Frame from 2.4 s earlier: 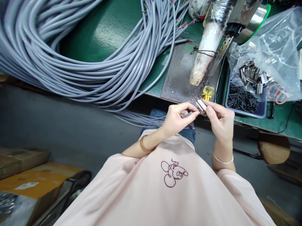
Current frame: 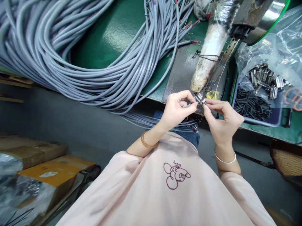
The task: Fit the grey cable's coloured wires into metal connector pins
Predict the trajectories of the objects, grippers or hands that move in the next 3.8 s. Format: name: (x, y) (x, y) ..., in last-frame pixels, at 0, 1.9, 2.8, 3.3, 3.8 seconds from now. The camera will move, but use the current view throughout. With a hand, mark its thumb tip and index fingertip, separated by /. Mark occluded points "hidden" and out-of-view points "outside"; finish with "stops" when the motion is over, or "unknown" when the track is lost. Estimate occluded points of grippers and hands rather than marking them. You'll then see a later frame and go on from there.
metal multi-pin connector: hidden hidden hidden (266, 103) (215, 116)
grey cable with coloured wires: hidden (171, 60) (149, 89) (150, 90) (147, 94)
left hand: (198, 103)/(192, 106) (168, 77)/(169, 77) (225, 177)/(233, 167) (182, 113)/(185, 107) (195, 109)/(194, 108)
right hand: (204, 107)/(205, 107) (229, 134)/(231, 126) (263, 89)/(273, 92) (268, 98)/(277, 102) (221, 113)/(229, 116)

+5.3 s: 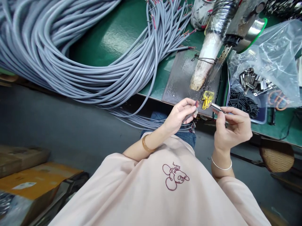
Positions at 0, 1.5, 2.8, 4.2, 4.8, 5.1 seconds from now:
metal multi-pin connector: (217, 109) (205, 105) (207, 105) (199, 108) (203, 108) (202, 108)
left hand: (199, 107)/(196, 107) (206, 118)/(199, 118) (196, 116)/(195, 115) (198, 117)/(195, 116) (198, 116)/(196, 112) (199, 115)/(194, 115)
right hand: (216, 114)/(220, 116) (206, 114)/(206, 113) (205, 118)/(204, 112) (200, 120)/(198, 116) (202, 121)/(201, 116) (201, 120)/(201, 115)

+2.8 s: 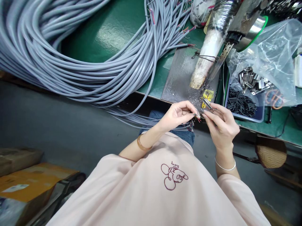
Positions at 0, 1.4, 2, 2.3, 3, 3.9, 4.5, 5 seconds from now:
metal multi-pin connector: (207, 104) (198, 107) (203, 107) (202, 107) (236, 105) (205, 107) (201, 102) (201, 101)
left hand: (197, 115)/(195, 114) (198, 116)/(195, 115) (198, 115)/(196, 111) (199, 114)/(194, 113) (192, 140)/(190, 144) (195, 110)/(189, 112) (196, 103)/(189, 105) (197, 103)/(190, 104)
right hand: (205, 117)/(204, 111) (199, 119)/(197, 114) (202, 119)/(201, 114) (201, 118)/(201, 114) (243, 114)/(244, 115) (206, 114)/(208, 115) (204, 112)/(206, 114) (205, 110)/(207, 113)

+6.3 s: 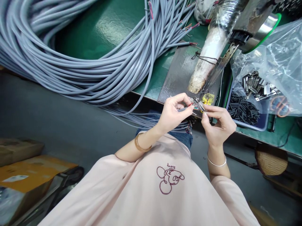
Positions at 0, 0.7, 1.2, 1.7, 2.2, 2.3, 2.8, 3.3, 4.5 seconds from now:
metal multi-pin connector: (200, 104) (199, 105) (199, 111) (197, 113) (199, 113) (199, 114) (191, 120) (196, 115) (200, 104)
left hand: (195, 108)/(189, 109) (194, 109)/(189, 110) (193, 118)/(191, 115) (194, 117)/(186, 116) (195, 115)/(187, 114) (194, 116)/(188, 115) (179, 124)/(177, 124) (190, 118)/(184, 117) (195, 106)/(188, 106)
right hand: (203, 113)/(204, 116) (202, 115)/(204, 118) (204, 116)/(206, 119) (206, 117)/(207, 118) (204, 121)/(207, 121) (202, 122)/(204, 122) (193, 129)/(197, 131) (200, 121)/(203, 122) (202, 114)/(203, 116)

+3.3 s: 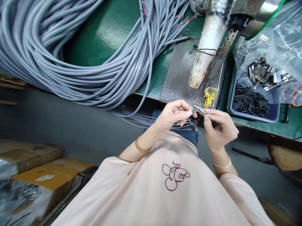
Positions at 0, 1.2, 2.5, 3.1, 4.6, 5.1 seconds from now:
metal multi-pin connector: (199, 110) (202, 99) (200, 100) (201, 97) (198, 110) (199, 109)
left hand: (193, 113)/(187, 113) (198, 102)/(190, 102) (196, 103)/(190, 105) (197, 101)/(191, 102) (190, 120)/(189, 118) (195, 114)/(189, 113)
right hand: (204, 116)/(207, 117) (205, 109)/(207, 111) (204, 110)/(205, 112) (204, 107)/(205, 108) (204, 117)/(206, 121) (205, 115)/(208, 118)

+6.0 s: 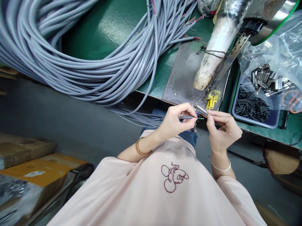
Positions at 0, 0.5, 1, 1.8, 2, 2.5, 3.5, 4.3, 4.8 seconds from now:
metal multi-pin connector: (201, 111) (201, 111) (200, 112) (198, 113) (198, 113) (199, 113) (195, 121) (200, 116) (203, 121)
left hand: (196, 120)/(194, 119) (196, 121)/(194, 118) (194, 121)/(190, 116) (192, 118)/(187, 116) (193, 115)/(187, 115) (195, 119)/(190, 116) (184, 128)/(180, 125) (197, 115)/(190, 115) (201, 118)/(194, 118)
right hand: (207, 116)/(210, 119) (207, 116)/(210, 119) (206, 118)/(208, 121) (205, 119)/(207, 123) (205, 119)/(207, 123) (206, 119)/(209, 122) (206, 134)/(214, 135) (199, 127)/(201, 130) (206, 122)/(209, 124)

